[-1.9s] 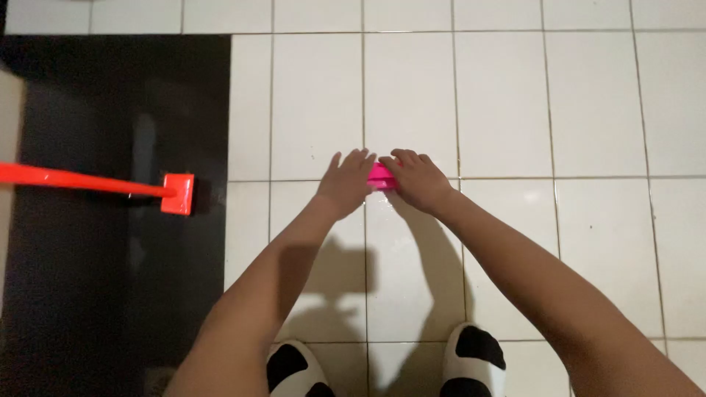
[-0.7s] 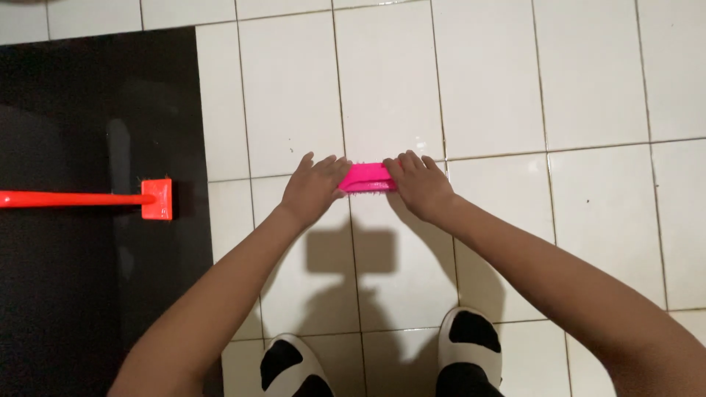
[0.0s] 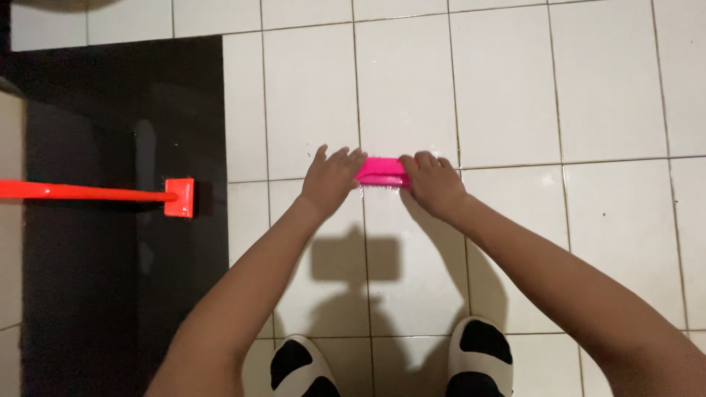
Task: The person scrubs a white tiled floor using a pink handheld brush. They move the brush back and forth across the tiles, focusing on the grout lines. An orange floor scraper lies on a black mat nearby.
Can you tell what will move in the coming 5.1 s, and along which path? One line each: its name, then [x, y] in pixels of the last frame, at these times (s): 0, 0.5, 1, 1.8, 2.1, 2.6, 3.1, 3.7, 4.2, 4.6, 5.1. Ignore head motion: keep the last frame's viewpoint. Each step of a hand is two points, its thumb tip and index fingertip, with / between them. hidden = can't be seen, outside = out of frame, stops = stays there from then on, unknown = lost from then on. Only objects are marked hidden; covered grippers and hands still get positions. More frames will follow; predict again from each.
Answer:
pink scrub brush: [383, 172] [382, 183] [390, 177] [397, 182] [396, 165] [395, 171] [391, 188] [395, 196] [397, 175] [395, 163] [393, 178]
left hand: [355, 186]/[363, 154] [354, 200]/[362, 169] [364, 195]/[371, 163] [370, 200]/[377, 169] [370, 181]/[377, 149] [366, 186]/[375, 156] [363, 203]/[371, 174] [367, 213]/[374, 185] [371, 190]/[378, 162] [369, 178]/[376, 148] [367, 192]/[372, 164]
right hand: [406, 189]/[407, 160] [404, 202]/[403, 170] [415, 190]/[412, 160] [423, 203]/[418, 168] [421, 179]/[421, 151] [430, 184]/[419, 156] [419, 204]/[415, 174] [429, 211]/[418, 181] [434, 185]/[422, 159] [431, 175]/[421, 148] [422, 194]/[416, 165]

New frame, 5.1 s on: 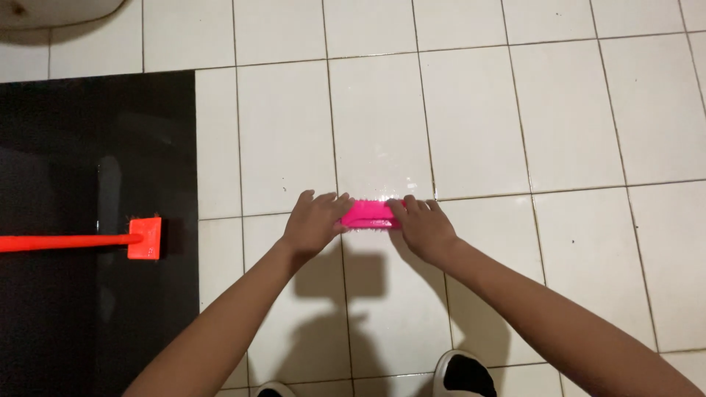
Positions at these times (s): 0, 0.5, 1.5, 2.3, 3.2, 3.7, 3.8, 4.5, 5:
pink scrub brush: [371, 214] [342, 212] [290, 181] [365, 213] [380, 195] [381, 208] [376, 191] [360, 197] [361, 200]
left hand: [345, 230]/[350, 201] [319, 227]/[322, 199] [267, 197]/[267, 170] [342, 231]/[344, 202] [357, 210]/[360, 181] [357, 221]/[359, 194] [350, 203]/[353, 175] [337, 215]/[336, 186] [337, 218]/[337, 190]
right hand: [400, 230]/[393, 201] [375, 225]/[365, 196] [328, 191]/[313, 163] [400, 225]/[390, 197] [417, 208]/[408, 182] [416, 219]/[408, 194] [412, 201]/[403, 176] [393, 207]/[385, 183] [389, 210]/[385, 186]

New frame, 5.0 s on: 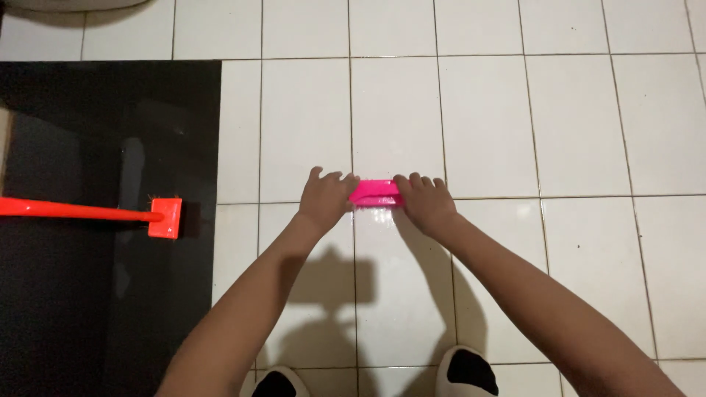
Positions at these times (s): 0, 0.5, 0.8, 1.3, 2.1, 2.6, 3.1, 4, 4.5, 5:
pink scrub brush: [376, 193] [383, 200] [389, 205] [394, 197] [403, 230] [402, 195] [411, 184] [407, 209] [411, 201] [415, 192]
left hand: [352, 209]/[353, 181] [360, 216]/[362, 186] [364, 222]/[366, 195] [373, 216]/[373, 189] [379, 245]/[382, 218] [379, 210]/[381, 181] [391, 198]/[391, 170] [384, 225]/[387, 194] [389, 216]/[388, 190] [391, 207]/[393, 180]
right hand: [404, 204]/[401, 180] [415, 213]/[408, 186] [412, 219]/[412, 194] [428, 211]/[419, 184] [435, 245]/[428, 219] [435, 211]/[426, 183] [445, 198]/[436, 172] [435, 227]/[431, 200] [439, 214]/[435, 190] [445, 205]/[439, 182]

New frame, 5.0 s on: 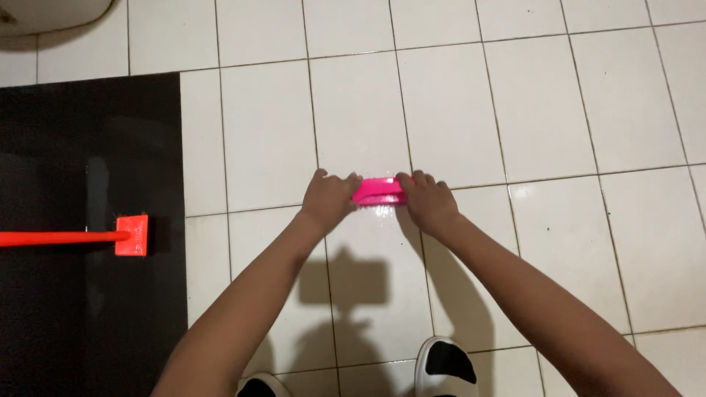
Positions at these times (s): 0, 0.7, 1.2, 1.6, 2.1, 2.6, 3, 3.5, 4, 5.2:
pink scrub brush: [379, 191] [327, 202] [276, 193] [321, 212] [412, 177] [414, 178] [416, 180] [445, 199] [447, 175] [457, 174]
left hand: [357, 208]/[357, 181] [303, 217]/[303, 194] [256, 211]/[252, 186] [299, 229]/[298, 201] [387, 189]/[392, 162] [385, 189]/[386, 169] [390, 200]/[399, 160] [413, 211]/[415, 196] [422, 184]/[434, 158] [425, 182]/[443, 152]
right hand: [411, 201]/[404, 179] [359, 209]/[350, 186] [316, 201]/[298, 172] [353, 223]/[345, 198] [441, 189]/[436, 166] [444, 190]/[439, 168] [448, 194]/[443, 173] [469, 215]/[469, 190] [470, 186]/[474, 161] [476, 190]/[480, 159]

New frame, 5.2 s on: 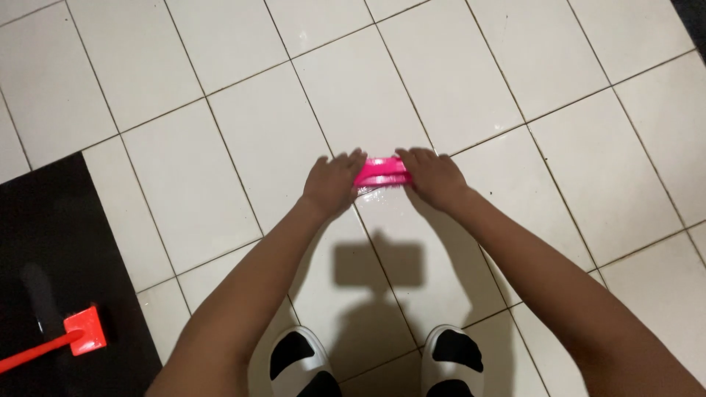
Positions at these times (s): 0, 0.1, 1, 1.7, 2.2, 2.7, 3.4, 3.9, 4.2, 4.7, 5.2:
pink scrub brush: [383, 172] [385, 167] [397, 194] [399, 174] [397, 190] [397, 191] [399, 186] [395, 189] [395, 167] [397, 166] [392, 169]
left hand: [354, 190]/[363, 155] [351, 176]/[366, 148] [366, 204]/[382, 181] [362, 183]/[382, 160] [364, 199]/[383, 175] [362, 198]/[381, 176] [364, 193]/[384, 171] [358, 201]/[379, 174] [362, 181]/[377, 149] [366, 181]/[383, 149] [360, 182]/[385, 155]
right hand: [406, 182]/[401, 150] [406, 178]/[402, 146] [419, 203]/[415, 175] [422, 186]/[416, 156] [421, 199]/[416, 170] [422, 200]/[414, 172] [426, 198]/[417, 169] [425, 196]/[413, 168] [425, 170]/[408, 136] [423, 174]/[412, 141] [422, 176]/[408, 147]

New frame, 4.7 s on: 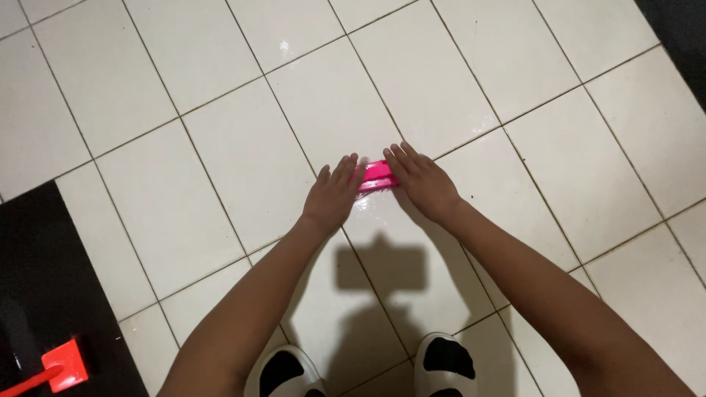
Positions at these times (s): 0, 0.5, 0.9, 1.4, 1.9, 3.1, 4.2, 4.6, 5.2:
pink scrub brush: [376, 175] [371, 179] [378, 191] [380, 191] [380, 187] [381, 185] [379, 183] [374, 171] [365, 168]
left hand: [347, 192]/[361, 159] [341, 193]/[363, 165] [348, 203]/[368, 179] [349, 206]/[370, 181] [346, 201]/[368, 175] [349, 200]/[369, 174] [347, 197]/[366, 172] [343, 184]/[360, 158] [331, 184]/[348, 156]
right hand: [403, 182]/[389, 151] [402, 185]/[386, 157] [408, 197]/[391, 172] [413, 196]/[390, 170] [410, 190]/[388, 166] [408, 192]/[390, 166] [405, 188]/[389, 161] [404, 175]/[381, 149] [390, 173]/[370, 145]

